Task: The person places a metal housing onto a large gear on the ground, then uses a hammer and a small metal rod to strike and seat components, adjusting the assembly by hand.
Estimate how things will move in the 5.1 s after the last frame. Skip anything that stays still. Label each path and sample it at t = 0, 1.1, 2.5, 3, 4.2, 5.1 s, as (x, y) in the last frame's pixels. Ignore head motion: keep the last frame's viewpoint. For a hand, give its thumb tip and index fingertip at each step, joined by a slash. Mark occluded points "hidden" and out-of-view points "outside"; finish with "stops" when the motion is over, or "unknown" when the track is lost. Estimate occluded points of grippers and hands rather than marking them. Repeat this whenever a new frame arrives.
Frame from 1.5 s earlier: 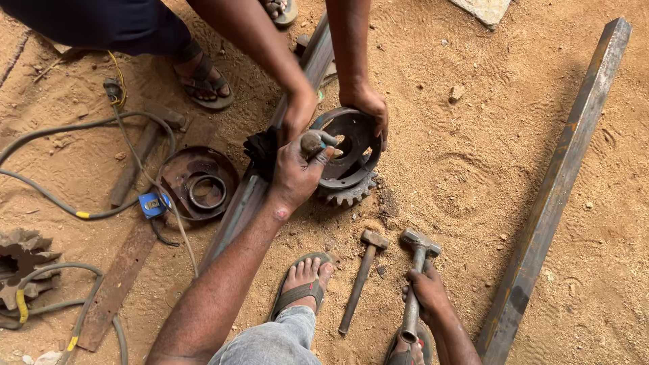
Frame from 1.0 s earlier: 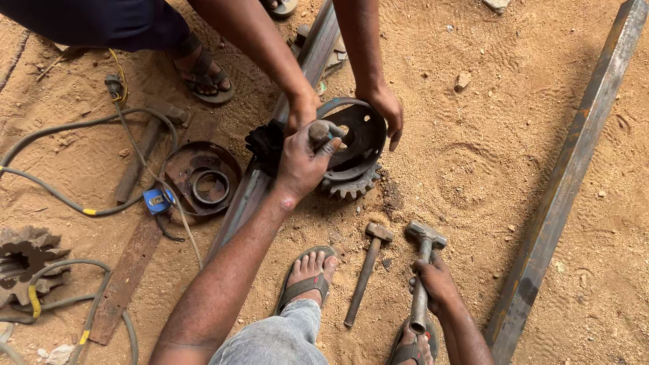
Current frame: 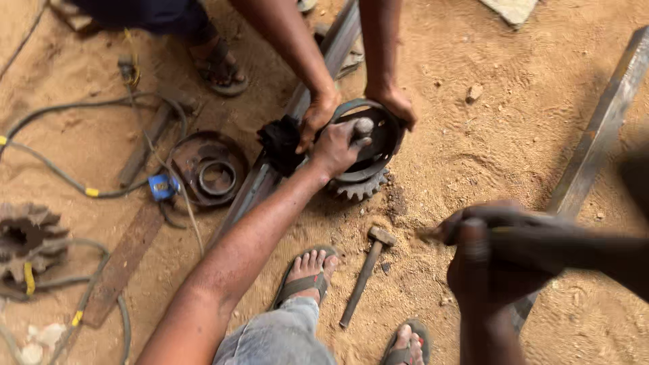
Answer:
large steel-handled hammer: (578, 248) (553, 191) (420, 249) (425, 277) (427, 281) (628, 270)
blue metal chisel: (361, 130) (363, 136) (354, 141) (307, 132) (358, 129) (369, 137)
left hand: (372, 136)/(363, 125) (371, 140)/(365, 134) (367, 136)/(365, 138) (324, 132)/(321, 125) (374, 136)/(366, 130) (379, 146)/(377, 132)
right hand: (461, 224)/(470, 221) (454, 189)/(446, 201) (408, 274)/(416, 271) (417, 274)/(417, 277) (421, 274)/(418, 276) (522, 228)/(529, 218)

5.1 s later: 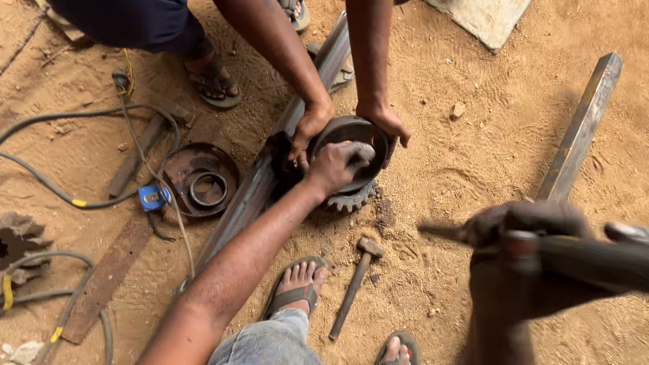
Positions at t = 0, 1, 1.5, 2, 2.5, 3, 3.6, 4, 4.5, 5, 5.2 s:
large steel-handled hammer: (593, 262) (418, 173) (413, 229) (416, 287) (417, 286) (417, 286) (420, 285) (438, 230) (403, 178) (403, 184) (478, 172)
blue metal chisel: (361, 155) (352, 159) (349, 166) (314, 170) (314, 173) (314, 171) (348, 146) (354, 136) (356, 140) (355, 145) (361, 157)
left hand: (371, 164)/(369, 150) (363, 161)/(356, 158) (359, 167)/(354, 168) (328, 166)/(323, 158) (329, 170)/(323, 161) (329, 170)/(324, 159) (363, 149)/(355, 142) (366, 139)/(356, 133) (358, 144)/(365, 138) (362, 150)/(357, 153) (366, 158)/(361, 146)
right hand: (500, 230)/(506, 220) (398, 219)/(401, 213) (402, 254)/(407, 250) (405, 292)/(407, 298) (407, 290)/(408, 294) (407, 290)/(409, 293) (411, 294)/(417, 293) (424, 258)/(428, 244) (401, 207)/(402, 207) (405, 217)/(407, 208) (446, 217)/(453, 216)

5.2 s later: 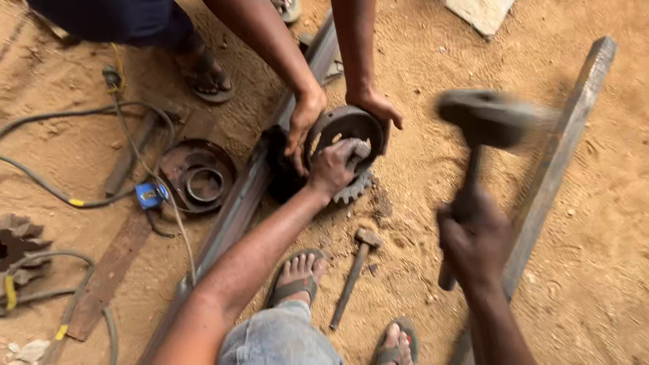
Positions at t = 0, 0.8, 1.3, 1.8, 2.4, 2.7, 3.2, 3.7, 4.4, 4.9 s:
large steel-handled hammer: (474, 167) (431, 262) (384, 290) (387, 293) (380, 293) stops
blue metal chisel: (358, 153) (354, 231) (296, 236) (296, 224) (291, 211) (346, 253) (369, 299) (366, 302) (366, 300) (341, 269)
round metal housing: (345, 144) (345, 144) (345, 144) (345, 144) (345, 144) (345, 144) (345, 144) (359, 168) (347, 187) (347, 186)
left hand: (363, 154)/(357, 142) (362, 228)/(360, 218) (307, 242)/(301, 236) (310, 227)/(303, 226) (306, 211)/(300, 214) (355, 260)/(354, 248) (359, 189)/(358, 167) (358, 196)/(353, 180) (322, 222)/(320, 221) (351, 276)/(346, 279)
right hand: (442, 212)/(449, 211) (415, 287)/(414, 297) (369, 311)/(374, 312) (374, 309)/(380, 311) (371, 320)/(379, 320) (351, 303)/(358, 294) (364, 295)/(363, 295) (357, 298)/(358, 296) (358, 296)/(359, 296) (356, 287)/(355, 268)

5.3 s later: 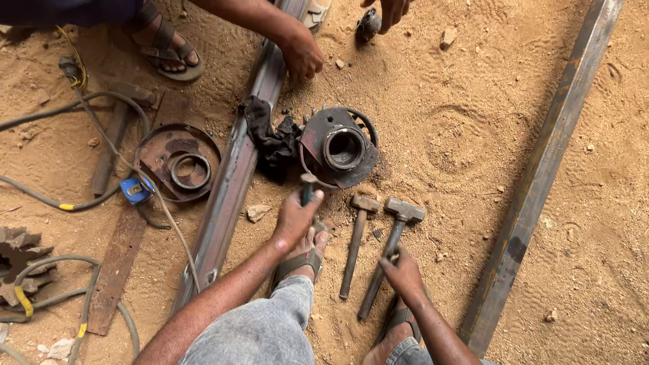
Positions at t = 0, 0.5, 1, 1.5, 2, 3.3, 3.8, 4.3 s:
blue metal chisel: (307, 197) (296, 183) (296, 183) (296, 178) (297, 175) (283, 140) (278, 126) (319, 170)
round metal housing: (340, 148) (340, 148) (340, 148) (340, 148) (340, 148) (330, 145) (330, 126) (330, 126)
left hand: (322, 195)/(315, 206) (306, 179)/(306, 188) (306, 179)/(304, 188) (307, 176)/(304, 187) (305, 165)/(306, 176) (298, 114)/(290, 134) (287, 126)/(291, 133) (328, 170)/(330, 162)
right hand: (382, 261)/(390, 254) (375, 271)/(384, 263) (379, 270)/(389, 264) (383, 274)/(391, 270) (382, 255)/(383, 256) (349, 179)/(363, 149) (368, 141)/(371, 131) (368, 140)/(371, 128)

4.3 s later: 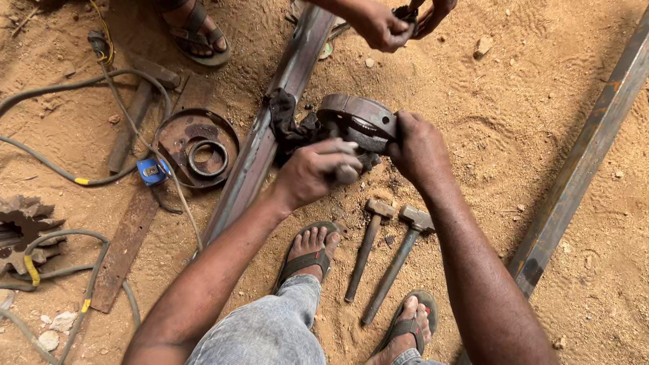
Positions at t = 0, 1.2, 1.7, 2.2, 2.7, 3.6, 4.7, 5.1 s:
blue metal chisel: (345, 170) (367, 138) (306, 182) (300, 225) (296, 221) (319, 198) (305, 157) (321, 141)
round metal housing: (358, 123) (358, 123) (348, 147) (330, 174) (329, 174) (344, 168) (362, 126) (362, 126)
left hand: (354, 171)/(357, 163) (372, 137)/(366, 126) (318, 160)/(315, 161) (303, 183)/(303, 189) (304, 185)/(303, 190) (348, 195)/(347, 181) (328, 150)/(317, 151) (329, 146)/(315, 134)
right hand: (396, 141)/(400, 130) (398, 139)/(401, 134) (377, 167)/(386, 165) (340, 222)/(343, 202) (367, 203)/(381, 185) (366, 203)/(362, 193) (391, 157)/(399, 120) (391, 159)/(399, 123)

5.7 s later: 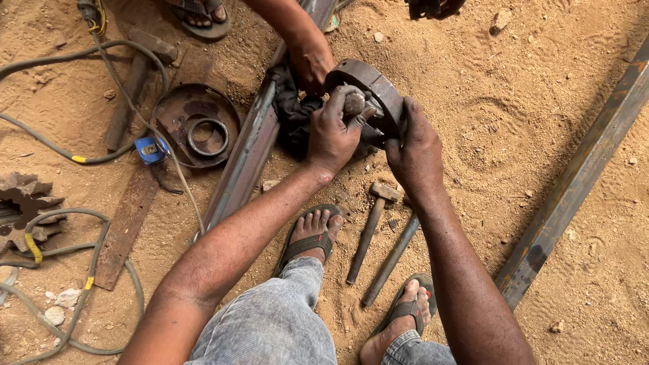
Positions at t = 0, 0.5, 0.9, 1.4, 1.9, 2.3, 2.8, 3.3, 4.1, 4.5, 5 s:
large steel-handled hammer: (403, 242) (403, 242) (403, 242) (403, 242) (403, 242) (403, 242) (403, 242) (403, 242) (403, 242) (403, 242) (430, 282)
blue metal chisel: (354, 105) (365, 98) (284, 141) (295, 182) (303, 169) (302, 165) (287, 147) (290, 132) (277, 147) (292, 162) (305, 182)
round metal housing: (365, 101) (369, 97) (345, 121) (338, 128) (348, 122) (355, 119) (356, 120) (366, 99) (372, 102) stops
left hand: (374, 110)/(360, 95) (378, 104)/(361, 95) (286, 120)/(272, 120) (310, 139)/(305, 139) (323, 141)/(313, 150) (327, 149)/(320, 143) (310, 142)/(305, 137) (317, 129)/(313, 121) (302, 138)/(298, 133) (293, 136)/(292, 127) (319, 138)/(309, 149)
right hand: (397, 138)/(409, 100) (400, 134)/(409, 97) (351, 158)/(362, 134) (344, 177)/(346, 168) (365, 172)/(394, 159) (376, 153)/(386, 148) (390, 115)/(388, 96) (381, 82)/(365, 54) (421, 95)/(423, 71) (408, 205)/(419, 203) (396, 241)/(409, 249)

